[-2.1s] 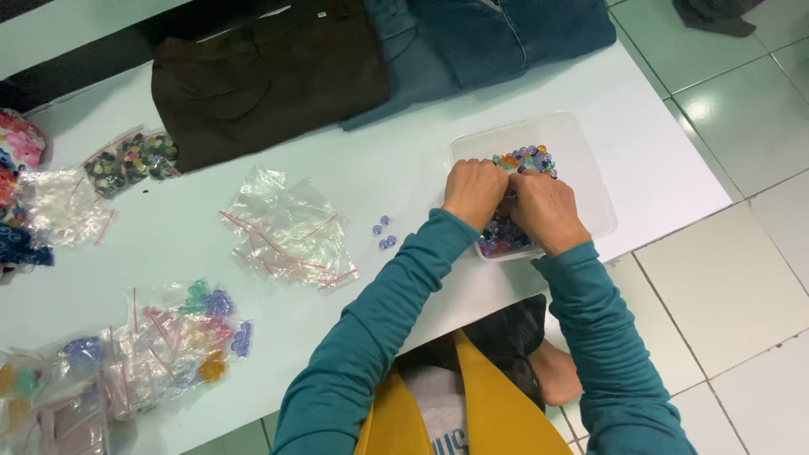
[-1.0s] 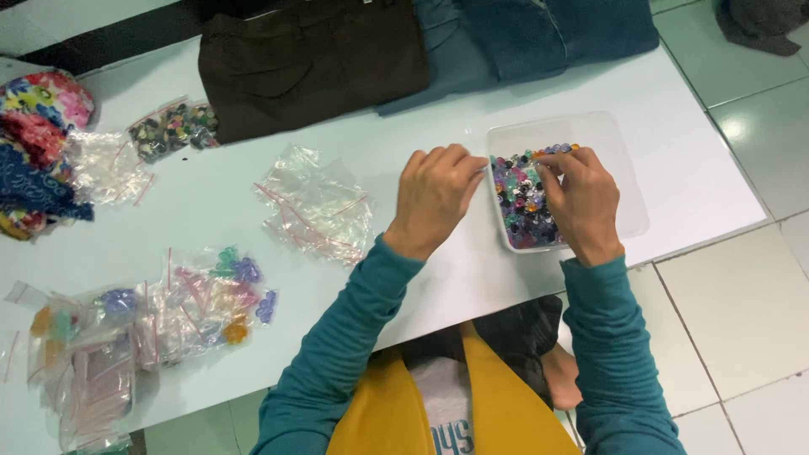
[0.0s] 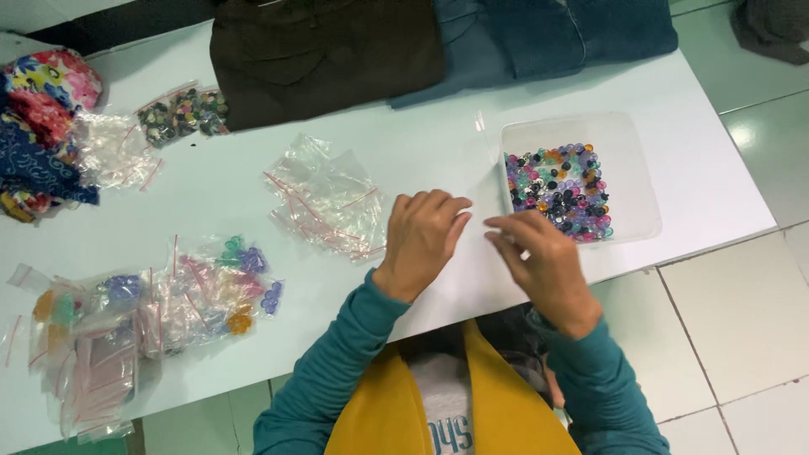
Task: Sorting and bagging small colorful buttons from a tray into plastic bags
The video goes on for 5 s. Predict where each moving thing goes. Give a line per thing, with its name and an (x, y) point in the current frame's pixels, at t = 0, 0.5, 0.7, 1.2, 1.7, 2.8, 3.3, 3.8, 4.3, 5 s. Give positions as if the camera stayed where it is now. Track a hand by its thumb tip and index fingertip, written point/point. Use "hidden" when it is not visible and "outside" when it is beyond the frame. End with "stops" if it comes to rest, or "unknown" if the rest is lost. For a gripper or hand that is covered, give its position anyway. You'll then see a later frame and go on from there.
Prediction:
left hand: (470, 216)/(469, 206) (538, 187)/(538, 191) (534, 187)/(533, 191) (547, 177)/(546, 182) (561, 168)/(562, 175) (405, 195)/(400, 198) (510, 165)/(511, 163) (529, 167)/(527, 173) (539, 150)/(540, 154) (415, 267)/(411, 263)
right hand: (487, 235)/(481, 224) (561, 204)/(555, 196) (561, 200)/(557, 196) (586, 164)/(584, 155) (608, 157)/(609, 141) (423, 196)/(412, 189) (562, 169)/(552, 158) (587, 181)/(578, 184) (574, 160)/(566, 155) (434, 264)/(422, 262)

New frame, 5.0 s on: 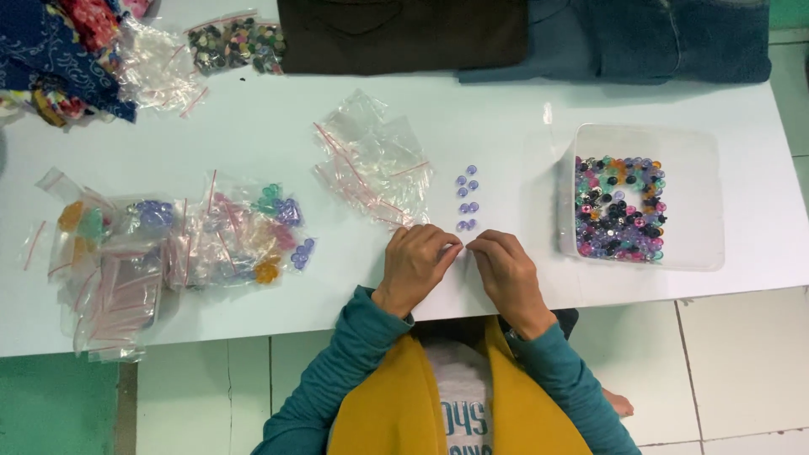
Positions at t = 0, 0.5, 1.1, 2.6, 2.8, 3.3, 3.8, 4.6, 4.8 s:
small clear zip bag: hidden hidden hidden (425, 201) (427, 160) (450, 159) (442, 160) (436, 168) (423, 158)
translucent purple button: (459, 246) (458, 236) (452, 224) stops
translucent purple button: (468, 246) (466, 239) (468, 234) (456, 235) stops
left hand: (458, 248)/(455, 243) (459, 235)/(456, 228) (434, 219)/(434, 204) (421, 206)/(419, 197) (432, 170)/(426, 167) (450, 167)/(445, 166) (446, 167)/(439, 170) (457, 180)/(448, 143) (447, 166)/(428, 127)
right hand: (480, 249)/(470, 245) (470, 242)/(467, 237) (480, 234)/(477, 229) (437, 197)/(431, 190) (468, 163)/(465, 143) (453, 174)/(464, 152) (453, 175)/(461, 160) (476, 157)/(465, 151) (464, 166)/(469, 158)

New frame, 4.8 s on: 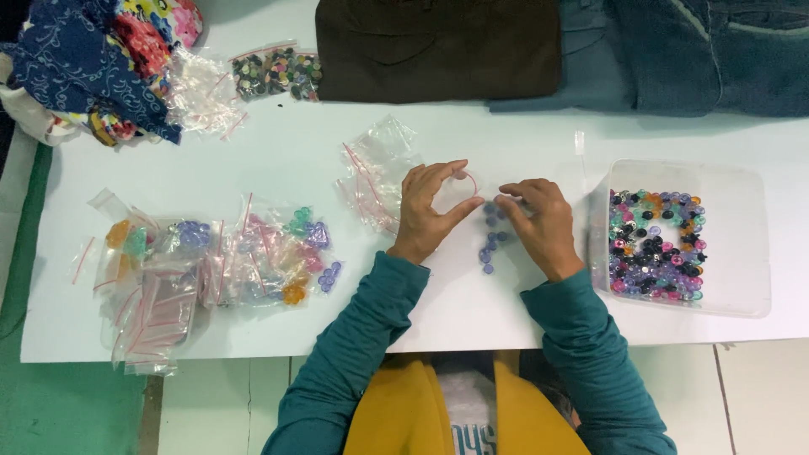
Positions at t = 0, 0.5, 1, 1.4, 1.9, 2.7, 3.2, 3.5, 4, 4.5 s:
small clear zip bag: (458, 192) (463, 199) (469, 205) (444, 186) (461, 202) (424, 177) (479, 217) (461, 199) (435, 183) (469, 208)
translucent purple button: (492, 236) (492, 236) (492, 236) (492, 236) (492, 236) (490, 239) (505, 205) hidden hidden hidden
left hand: (482, 201)/(464, 162) (490, 213)/(476, 169) (494, 219)/(484, 175) (469, 194)/(447, 152) (489, 212)/(473, 168) (444, 178)/(425, 143) (499, 232)/(497, 190) (485, 211)/(471, 169) (456, 186)/(437, 151) (493, 224)/(484, 179)
right hand: (498, 199)/(503, 191) (494, 209)/(493, 200) (501, 196)/(497, 188) (504, 203)/(509, 196) (507, 199)/(507, 190) (496, 239)/(487, 226) (504, 207)/(503, 196) (502, 216)/(498, 209) (493, 256)/(478, 248) (505, 221)/(501, 208)

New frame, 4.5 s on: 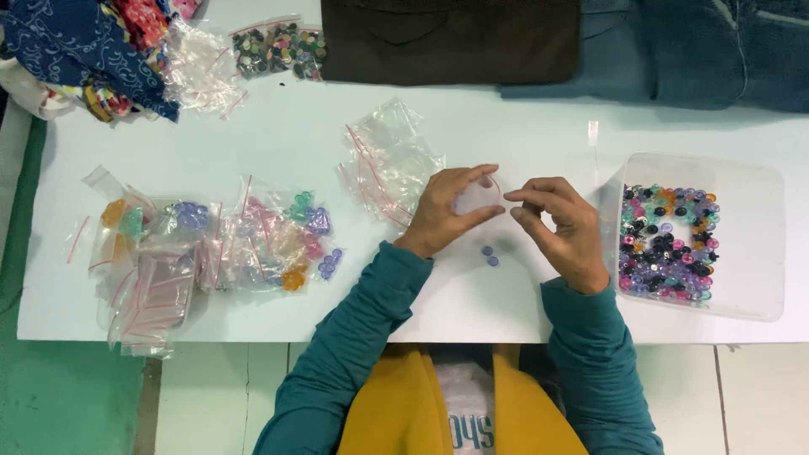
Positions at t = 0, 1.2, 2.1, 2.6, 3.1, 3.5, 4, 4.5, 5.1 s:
small clear zip bag: (478, 196) (483, 194) (504, 180) (510, 192) (499, 198) (495, 205) (446, 222) (312, 260) (334, 252)
left hand: (501, 213)/(494, 165) (506, 214)/(489, 169) (489, 190)/(488, 167) (505, 216)/(503, 183) (496, 198)/(490, 195) (490, 196)/(489, 185) (432, 220)/(431, 206) (353, 315)/(338, 295) (374, 304)/(356, 278)
right hand: (514, 210)/(511, 196) (530, 199)/(525, 183) (498, 201)/(504, 186) (518, 188)/(518, 188) (512, 191)/(513, 186) (495, 200)/(498, 194) (463, 222)/(463, 217) (311, 259)/(311, 244) (361, 209)/(356, 177)

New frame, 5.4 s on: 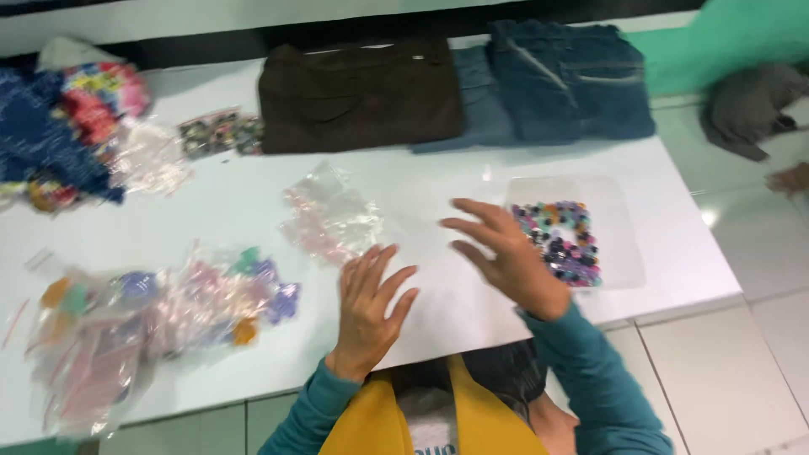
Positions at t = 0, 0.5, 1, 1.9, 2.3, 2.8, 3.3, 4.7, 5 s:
translucent purple button: hidden hidden hidden hidden hidden hidden hidden (488, 235) (431, 257)
translucent purple button: hidden hidden hidden hidden hidden hidden hidden (521, 232) (447, 258)
left hand: (418, 288)/(415, 269) (541, 278)/(535, 278) (547, 231)/(548, 235) (551, 234)/(553, 239) (550, 238)/(550, 231) (434, 242)/(432, 237) (468, 220)/(473, 210) (486, 237)/(483, 233) (428, 260)/(424, 257)
right hand: (452, 247)/(441, 225) (593, 274)/(569, 280) (601, 238)/(589, 234) (585, 253)/(577, 250) (573, 241)/(570, 233) (445, 243)/(446, 238) (488, 233)/(488, 231) (533, 235)/(528, 229) (453, 258)/(450, 253)

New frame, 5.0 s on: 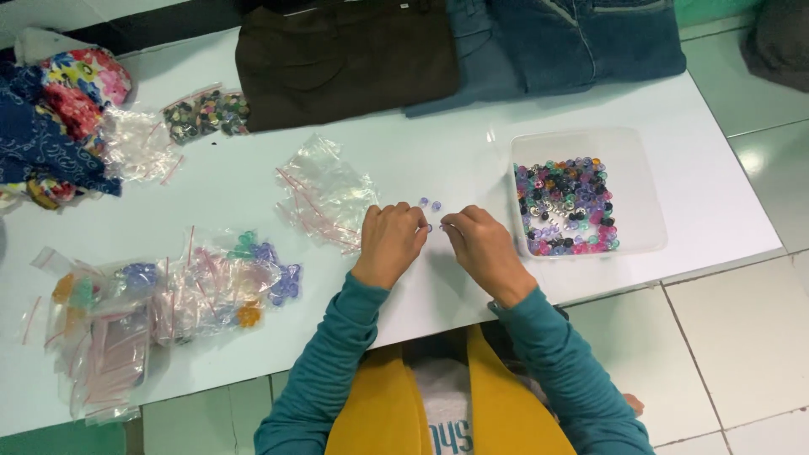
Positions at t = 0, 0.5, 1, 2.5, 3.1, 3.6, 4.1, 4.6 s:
translucent purple button: hidden hidden hidden hidden hidden hidden (472, 170) (429, 191)
translucent purple button: hidden hidden hidden hidden hidden hidden (510, 182) (437, 193)
left hand: (424, 231)/(420, 228) (453, 214)/(455, 207) (559, 212)/(559, 218) (422, 253)/(420, 240) (535, 214)/(538, 212) (545, 204)/(545, 211) (468, 176)/(468, 169) (425, 192)/(425, 189)
right hand: (449, 228)/(445, 223) (478, 222)/(473, 215) (584, 220)/(580, 220) (444, 244)/(437, 231) (561, 225)/(559, 220) (559, 225)/(569, 229) (513, 188)/(516, 179) (437, 196)/(439, 191)

